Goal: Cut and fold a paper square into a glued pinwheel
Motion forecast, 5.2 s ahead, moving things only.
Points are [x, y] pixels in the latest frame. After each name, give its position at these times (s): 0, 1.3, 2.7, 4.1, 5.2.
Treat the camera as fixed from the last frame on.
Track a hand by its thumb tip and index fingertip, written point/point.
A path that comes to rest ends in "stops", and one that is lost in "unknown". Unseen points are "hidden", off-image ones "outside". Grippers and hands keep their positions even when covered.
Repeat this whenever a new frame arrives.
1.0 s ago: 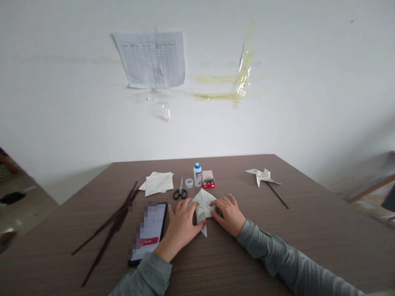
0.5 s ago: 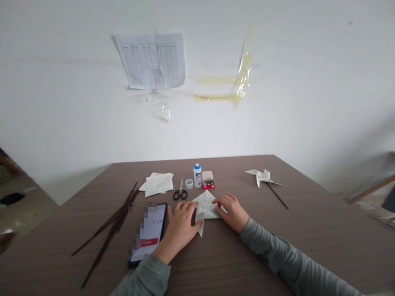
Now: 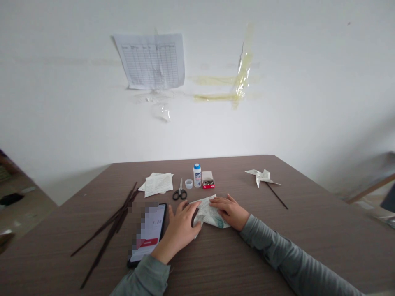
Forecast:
white glue bottle with blue top: [197, 176] [197, 176] [198, 176] [215, 191] [208, 193]
left hand: [194, 223]/[202, 203] [187, 217]/[195, 208] [183, 215]/[189, 207] [193, 218]/[195, 209] [199, 221]/[196, 210]
right hand: [221, 212]/[206, 209] [217, 209]/[211, 204] [204, 182]/[191, 179] [207, 196]/[215, 200] [202, 200]/[212, 202]

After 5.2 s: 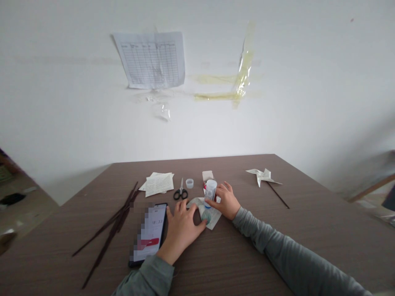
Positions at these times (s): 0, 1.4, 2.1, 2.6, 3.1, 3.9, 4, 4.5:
white glue bottle with blue top: [210, 193] [222, 188] [221, 182] [225, 183] [222, 184] [223, 184] [223, 184] [215, 176]
left hand: [200, 221]/[197, 210] [198, 220]/[198, 210] [200, 220]/[199, 209] [198, 220]/[199, 207] [197, 218]/[198, 207] [193, 216]/[194, 208] stops
right hand: [203, 200]/[213, 202] [213, 192]/[212, 183] [225, 186]/[218, 179] [224, 185]/[223, 187] [223, 188]/[224, 190] [220, 188]/[222, 183] [220, 187]/[222, 182] [213, 179]/[216, 175]

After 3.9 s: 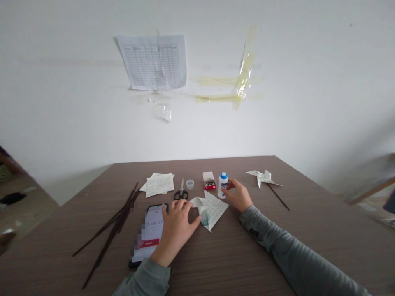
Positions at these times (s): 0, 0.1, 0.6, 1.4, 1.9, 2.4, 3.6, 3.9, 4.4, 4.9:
white glue bottle with blue top: [223, 185] [223, 185] [215, 177] [198, 176] stops
left hand: [193, 216]/[194, 208] [193, 216]/[194, 208] [192, 215]/[193, 206] [189, 214]/[191, 206] [190, 216]/[192, 206] [195, 221]/[198, 209] [197, 223]/[201, 207] [199, 223]/[203, 207] stops
right hand: [220, 189]/[222, 184] [220, 188]/[222, 183] [214, 180]/[216, 176] [199, 179]/[197, 174] [202, 181]/[199, 174] [213, 214]/[209, 208] [213, 209]/[207, 211] [212, 212]/[206, 213] stops

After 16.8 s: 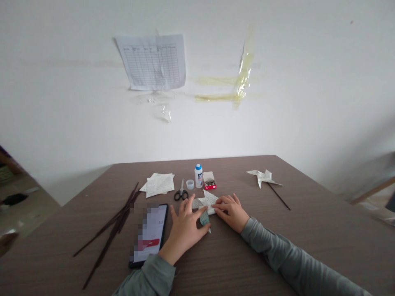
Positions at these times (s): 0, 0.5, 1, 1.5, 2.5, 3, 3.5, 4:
left hand: [204, 226]/[207, 208] [200, 225]/[202, 203] [191, 219]/[196, 202] [188, 215]/[193, 199] [190, 218]/[195, 208] [189, 218]/[195, 210] [190, 218]/[196, 207] unknown
right hand: [215, 209]/[207, 209] [215, 208]/[209, 208] [220, 205]/[211, 205] [222, 210]/[210, 208] [219, 212]/[214, 212] [219, 213]/[214, 210] [218, 191]/[206, 184] [207, 184]/[190, 178]

